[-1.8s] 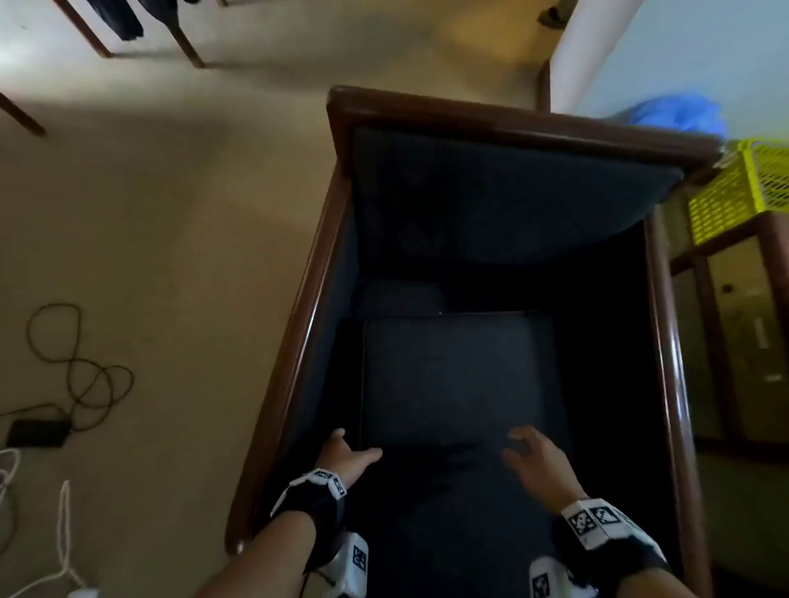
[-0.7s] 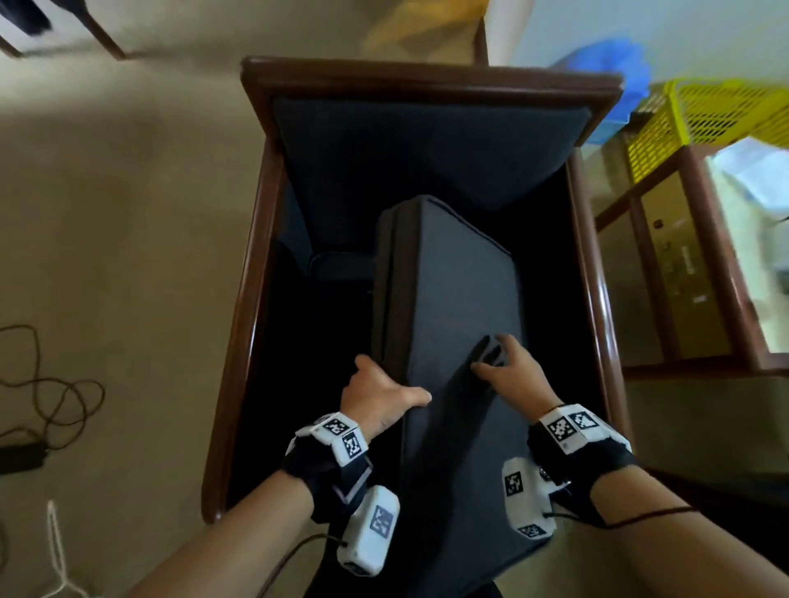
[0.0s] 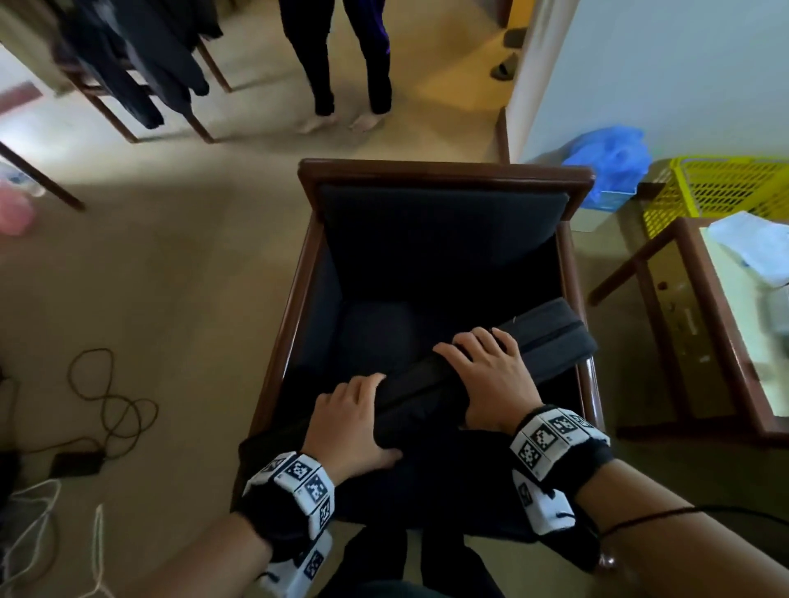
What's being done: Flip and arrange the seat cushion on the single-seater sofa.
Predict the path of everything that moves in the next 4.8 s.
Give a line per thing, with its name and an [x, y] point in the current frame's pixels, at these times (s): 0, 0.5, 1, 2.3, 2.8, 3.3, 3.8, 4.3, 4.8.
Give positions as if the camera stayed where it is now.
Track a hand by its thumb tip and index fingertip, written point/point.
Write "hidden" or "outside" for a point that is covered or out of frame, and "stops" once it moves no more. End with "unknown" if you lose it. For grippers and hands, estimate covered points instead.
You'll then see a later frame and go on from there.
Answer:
dark grey cushion: [425, 413] [426, 423] [450, 401] [388, 352] [401, 372] [487, 377] [475, 396] [453, 388] [417, 372]
left hand: [405, 449]/[383, 372] [291, 518]/[265, 440] [330, 429]/[318, 347] [372, 361]/[351, 266] [308, 376]/[291, 297] [400, 346]/[396, 255] [525, 398]/[521, 287] [398, 391]/[397, 310] [392, 372]/[395, 287]
right hand: [449, 427]/[441, 353] [382, 464]/[380, 389] [461, 407]/[464, 333] [394, 353]/[395, 251] [452, 393]/[480, 300] [570, 407]/[627, 327] [574, 408]/[619, 294] [521, 380]/[531, 282] [557, 380]/[591, 299]

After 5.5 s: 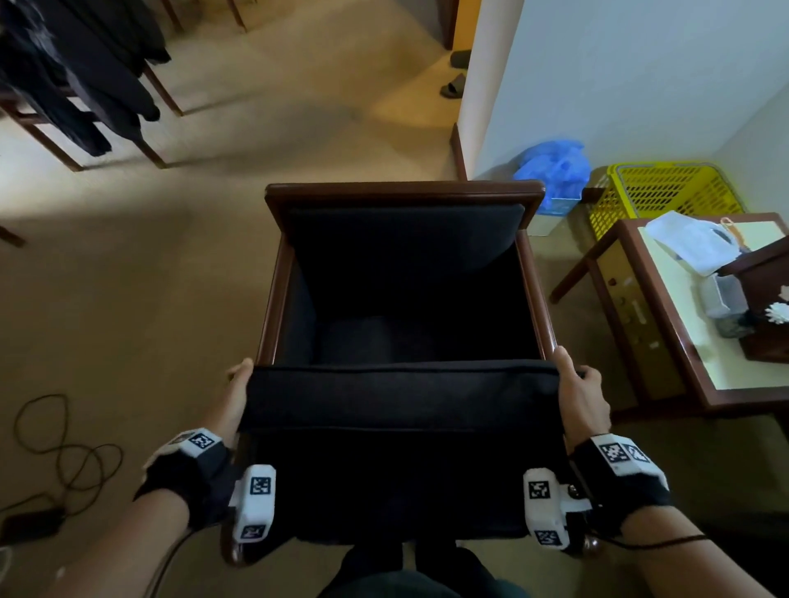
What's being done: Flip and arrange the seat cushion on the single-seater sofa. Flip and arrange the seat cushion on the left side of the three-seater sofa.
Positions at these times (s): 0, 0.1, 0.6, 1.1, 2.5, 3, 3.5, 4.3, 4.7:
dark grey cushion: [402, 425] [401, 434] [400, 434] [405, 305] [419, 299] hidden hidden hidden hidden
left hand: [258, 361]/[268, 379] [254, 366]/[274, 393] [259, 373]/[265, 381] [290, 266]/[289, 269] unknown
right hand: [564, 349]/[576, 366] [560, 359]/[572, 392] [556, 377]/[570, 393] [520, 266]/[536, 274] unknown

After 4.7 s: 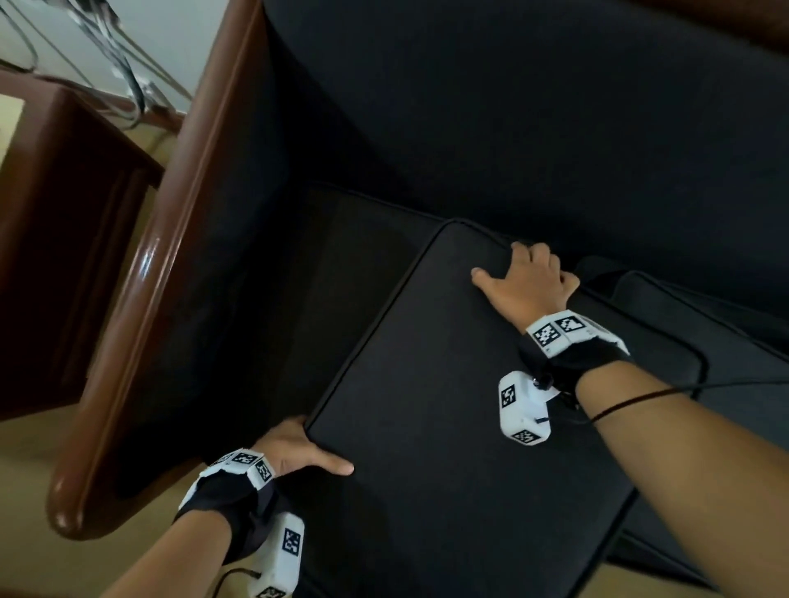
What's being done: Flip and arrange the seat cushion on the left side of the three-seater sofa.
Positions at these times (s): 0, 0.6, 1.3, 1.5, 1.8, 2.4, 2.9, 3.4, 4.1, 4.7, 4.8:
dark grey cushion: [487, 425] [515, 440] [472, 397] [471, 403] [503, 394] [540, 421] [298, 289] [281, 269] [459, 250] [637, 339] [736, 325]
left hand: [355, 477]/[332, 436] [396, 528]/[360, 441] [335, 501]/[296, 322] [342, 496]/[314, 321] [322, 508]/[267, 326] [87, 545]/[50, 341] unknown
right hand: [476, 265]/[518, 242] [670, 203]/[676, 218] outside outside [338, 549]/[381, 298] [410, 497]/[411, 344] [544, 489]/[646, 220] [374, 481]/outside [614, 458]/outside unknown

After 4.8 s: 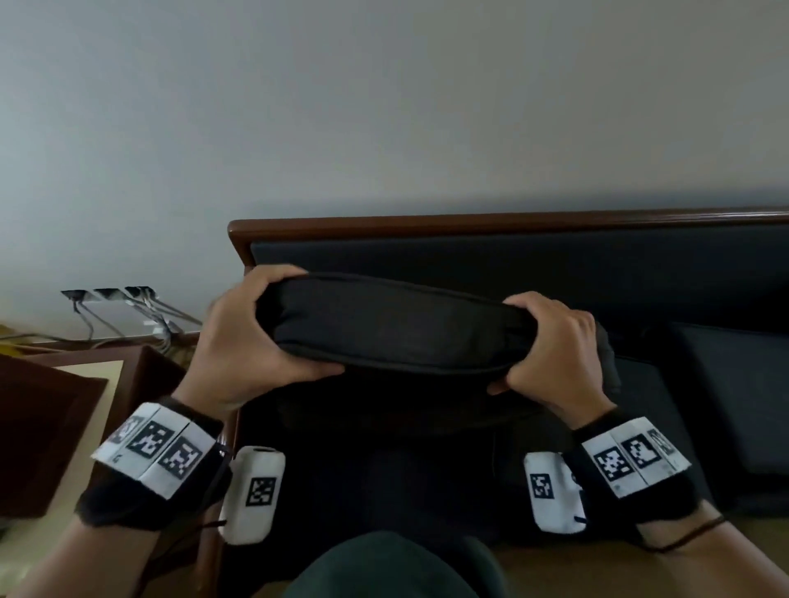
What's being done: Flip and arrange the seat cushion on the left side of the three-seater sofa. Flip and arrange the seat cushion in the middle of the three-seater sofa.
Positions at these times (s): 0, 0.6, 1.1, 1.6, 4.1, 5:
dark grey cushion: [419, 351] [427, 385] [424, 395] [442, 320] [479, 314] [479, 314]
dark grey cushion: [635, 401] [635, 401] [635, 401] [635, 401] [635, 401] [603, 409]
left hand: [340, 369]/[310, 274] [390, 425]/[370, 325] [353, 437]/[348, 371] [331, 366]/[326, 317] unknown
right hand: [485, 384]/[499, 316] [431, 420]/[444, 320] [497, 417]/[537, 327] [513, 325]/[539, 269] unknown

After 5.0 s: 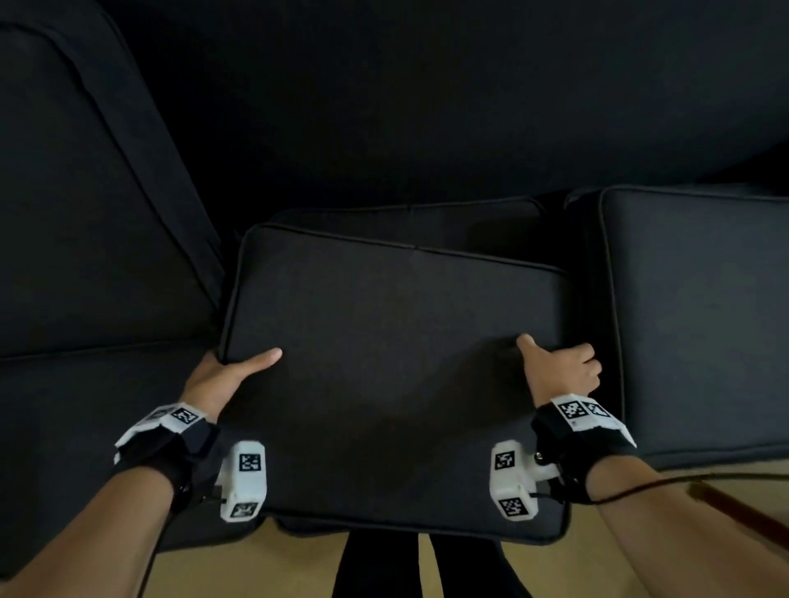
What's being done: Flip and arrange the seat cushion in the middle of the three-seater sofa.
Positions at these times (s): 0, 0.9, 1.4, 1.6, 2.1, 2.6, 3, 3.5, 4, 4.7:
dark grey cushion: [397, 376] [387, 301] [509, 284] [580, 331] [542, 288] [518, 309] [366, 344] [447, 314] [587, 318] [457, 321]
left hand: [283, 352]/[256, 350] outside unknown
right hand: [523, 335]/[579, 352] [735, 257]/[654, 250] outside unknown

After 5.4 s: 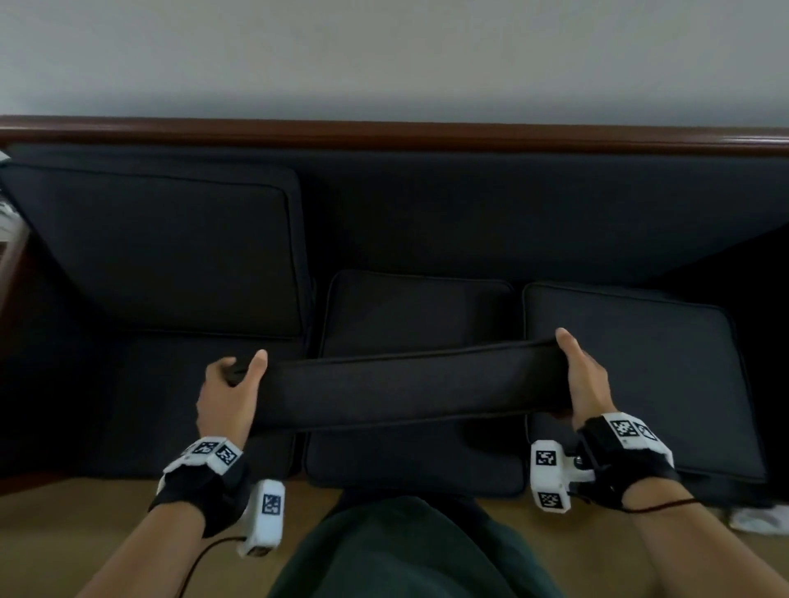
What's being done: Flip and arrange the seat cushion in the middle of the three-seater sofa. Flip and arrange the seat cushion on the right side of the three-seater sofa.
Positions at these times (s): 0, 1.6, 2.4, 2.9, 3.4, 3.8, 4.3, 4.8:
dark grey cushion: [407, 388] [360, 279] stops
dark grey cushion: [647, 376] [647, 376] [647, 376] [642, 379] [627, 383] [747, 335] [784, 370] [779, 398]

